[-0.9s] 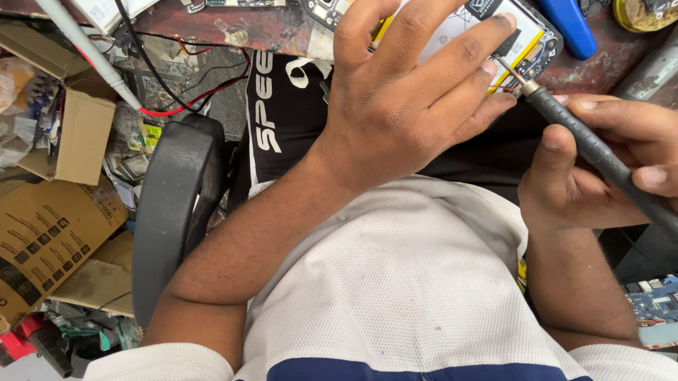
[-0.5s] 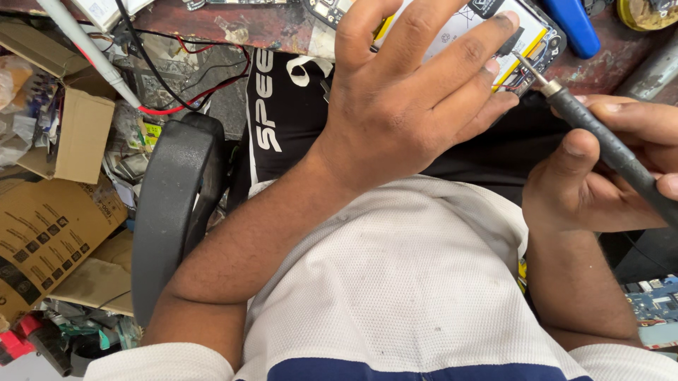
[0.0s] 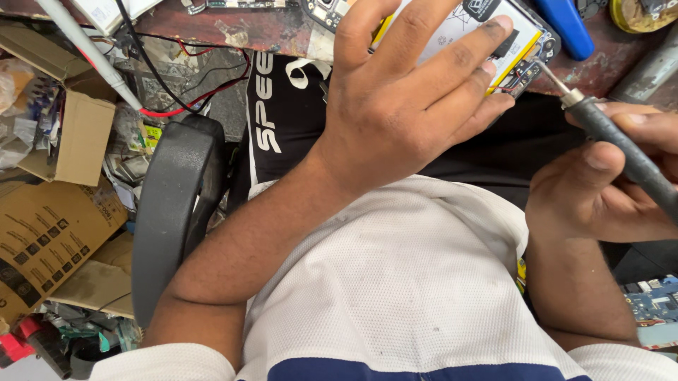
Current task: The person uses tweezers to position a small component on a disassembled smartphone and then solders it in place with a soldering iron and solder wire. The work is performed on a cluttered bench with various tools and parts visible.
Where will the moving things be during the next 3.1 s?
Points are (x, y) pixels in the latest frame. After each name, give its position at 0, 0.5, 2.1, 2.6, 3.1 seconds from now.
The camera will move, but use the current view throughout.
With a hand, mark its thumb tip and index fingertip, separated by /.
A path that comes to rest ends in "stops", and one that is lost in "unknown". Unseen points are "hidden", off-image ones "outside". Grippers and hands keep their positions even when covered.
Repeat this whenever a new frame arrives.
soldering iron with dark handle: (614, 140) (651, 129) hidden hidden hidden
opened smartphone with yellow-edged battery: (442, 28) (442, 39) (427, 16) outside (394, 4)
left hand: (481, 100)/(469, 73) (480, 92)/(469, 83) (410, 54)/(423, 43) (393, 30)/(382, 12) (364, 31)/(345, 11)
right hand: (597, 150)/(663, 134) (645, 161)/(660, 123) unknown

